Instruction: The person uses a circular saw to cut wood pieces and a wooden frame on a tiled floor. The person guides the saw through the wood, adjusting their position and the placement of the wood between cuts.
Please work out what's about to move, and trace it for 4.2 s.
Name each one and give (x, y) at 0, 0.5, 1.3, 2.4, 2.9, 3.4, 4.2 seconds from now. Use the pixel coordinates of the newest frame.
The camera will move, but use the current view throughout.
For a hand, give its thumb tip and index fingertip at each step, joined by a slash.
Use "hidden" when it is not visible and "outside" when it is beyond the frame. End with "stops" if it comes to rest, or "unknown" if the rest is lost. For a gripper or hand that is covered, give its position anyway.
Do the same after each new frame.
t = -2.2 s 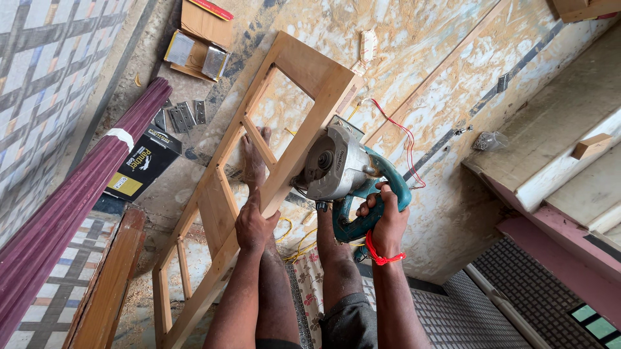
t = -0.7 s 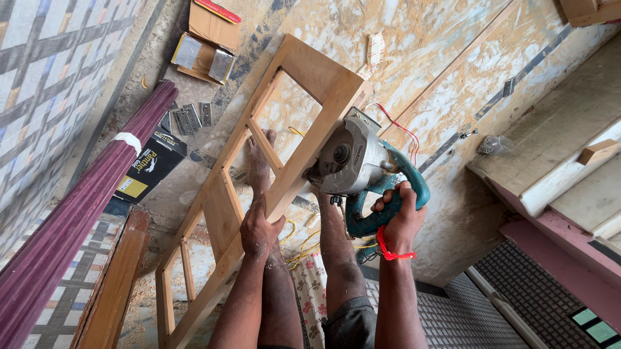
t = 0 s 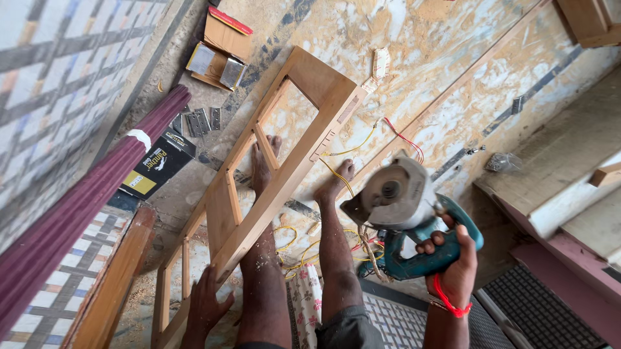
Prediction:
teal and silver circular saw: (409, 211) (422, 213) (368, 160) (371, 149) stops
light wooden shutter frame: (247, 202) (256, 163) (284, 126) (291, 127) stops
left hand: (230, 287)/(211, 261) (230, 244)/(220, 226) (278, 198)/(258, 178) (285, 202)/(264, 182) stops
right hand: (464, 230)/(446, 217) (473, 237)/(457, 224) (412, 167)/(404, 162) (420, 154)/(409, 154) (418, 153)/(407, 155) stops

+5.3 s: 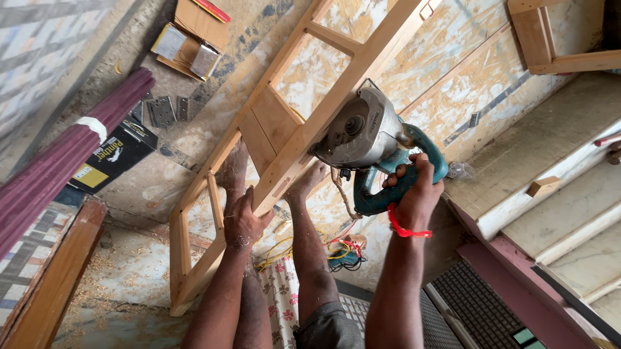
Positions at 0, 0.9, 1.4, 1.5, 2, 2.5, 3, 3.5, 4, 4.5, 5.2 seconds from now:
teal and silver circular saw: (376, 144) (360, 161) (360, 159) (360, 157) (364, 149) (373, 140) (389, 192) (343, 184) (294, 180) (274, 171) (261, 172)
light wooden shutter frame: (281, 131) (280, 130) (280, 128) (279, 126) (282, 125) (284, 129) (268, 126) (219, 135) (225, 155) (223, 160) (216, 163)
left hand: (272, 209)/(252, 186) (273, 205)/(253, 183) (274, 204)/(254, 182) (275, 204)/(254, 182) (275, 203)/(254, 182) (274, 204)/(255, 182) (245, 197)/(223, 167) (240, 144)/(217, 138) (248, 154)/(224, 148) (254, 142)/(233, 140) (251, 142)/(233, 143)
right hand: (424, 156)/(413, 158) (407, 172)/(396, 171) (408, 173)/(396, 172) (408, 172)/(397, 171) (412, 161)/(403, 162) (422, 149)/(412, 151) (436, 214)/(426, 196) (399, 197)/(372, 173) (314, 156)/(307, 161) (275, 143)/(279, 153) (255, 150)/(260, 149)

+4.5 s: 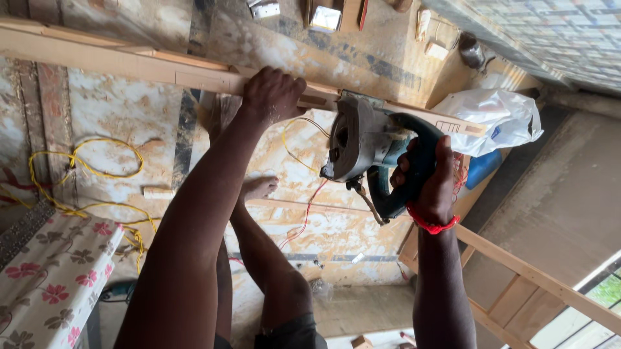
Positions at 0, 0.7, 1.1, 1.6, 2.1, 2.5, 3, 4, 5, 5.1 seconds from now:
teal and silver circular saw: (378, 150) (378, 140) (377, 138) (378, 133) (381, 144) (411, 151) (411, 149) (413, 142) (405, 144) (406, 142)
right hand: (451, 137)/(411, 145) (459, 126)/(410, 126) (457, 121)/(408, 123) (457, 120)/(414, 127) (456, 128)/(407, 127) (491, 140)/(446, 145) (492, 139)/(442, 139) (494, 128)/(447, 132) (484, 131)/(436, 132) (486, 128)/(437, 130)

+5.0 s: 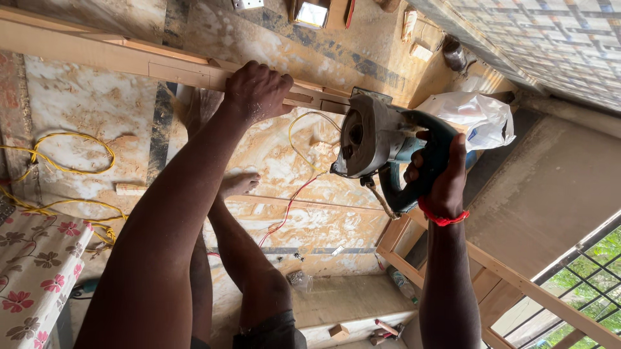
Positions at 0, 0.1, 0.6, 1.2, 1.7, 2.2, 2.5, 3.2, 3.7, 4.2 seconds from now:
teal and silver circular saw: (391, 147) (392, 146) (393, 141) (376, 154) (380, 144) (380, 141) (374, 156) (374, 142) (366, 183) (391, 229)
light wooden shutter frame: (231, 78) (233, 78) (232, 80) (230, 79) (231, 81) (231, 83) (233, 86) (231, 84) (228, 90) (242, 95)
left hand: (287, 109)/(273, 88) (289, 108)/(275, 87) (289, 112)/(276, 87) (288, 109)/(277, 89) (289, 107)/(281, 89) (291, 115)/(281, 90) (289, 110)/(281, 93) (290, 118)/(280, 92) (278, 123)/(272, 93) (153, 99)/(146, 71)
right hand: (467, 137)/(421, 137) (470, 135)/(422, 134) (472, 129)/(425, 130) (451, 149)/(411, 151) (454, 133)/(413, 140) (456, 131)/(413, 135) (449, 148)/(407, 153) (450, 133)/(406, 133) (435, 186)/(396, 176) (445, 237)/(411, 223)

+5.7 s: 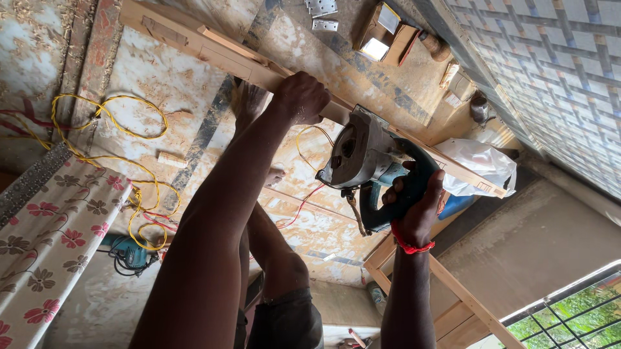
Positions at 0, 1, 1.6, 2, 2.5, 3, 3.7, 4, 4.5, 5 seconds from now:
teal and silver circular saw: (374, 165) (377, 163) (396, 181) (399, 178) (403, 177) (405, 175) (405, 167) (399, 182) (402, 171) (403, 168)
right hand: (445, 175)/(407, 166) (448, 171)/(412, 167) (467, 189)/(430, 181) (473, 187)/(434, 180) (477, 187)/(438, 179) (479, 183)/(439, 178) (480, 176)/(442, 172) (469, 190)/(433, 190) (476, 176)/(436, 171) (476, 176)/(438, 171)

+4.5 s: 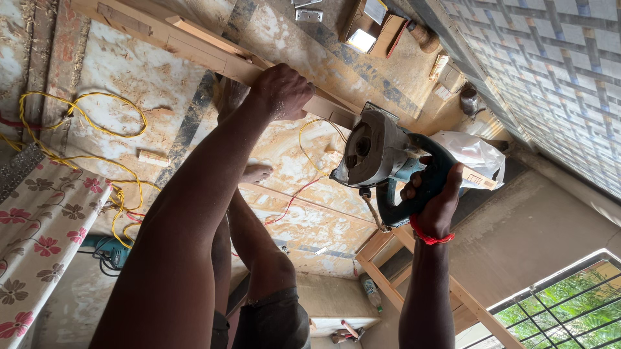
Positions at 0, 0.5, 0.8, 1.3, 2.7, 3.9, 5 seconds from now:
teal and silver circular saw: (390, 162) (391, 159) (381, 174) (381, 161) (377, 161) (360, 244) (332, 204)
light wooden shutter frame: (319, 103) (319, 103) (322, 102) (320, 99) (324, 102) (331, 131) (345, 130)
left hand: (298, 111)/(287, 94) (299, 112)/(288, 93) (302, 110)/(296, 89) (301, 110)/(289, 92) (301, 108)/(292, 94) (180, 112)/(191, 90) (236, 133)/(218, 103)
right hand: (465, 166)/(425, 162) (465, 166)/(426, 161) (453, 182)/(415, 179) (456, 167)/(417, 162) (452, 168)/(413, 162) (387, 270)/(384, 251) (355, 237)/(342, 230)

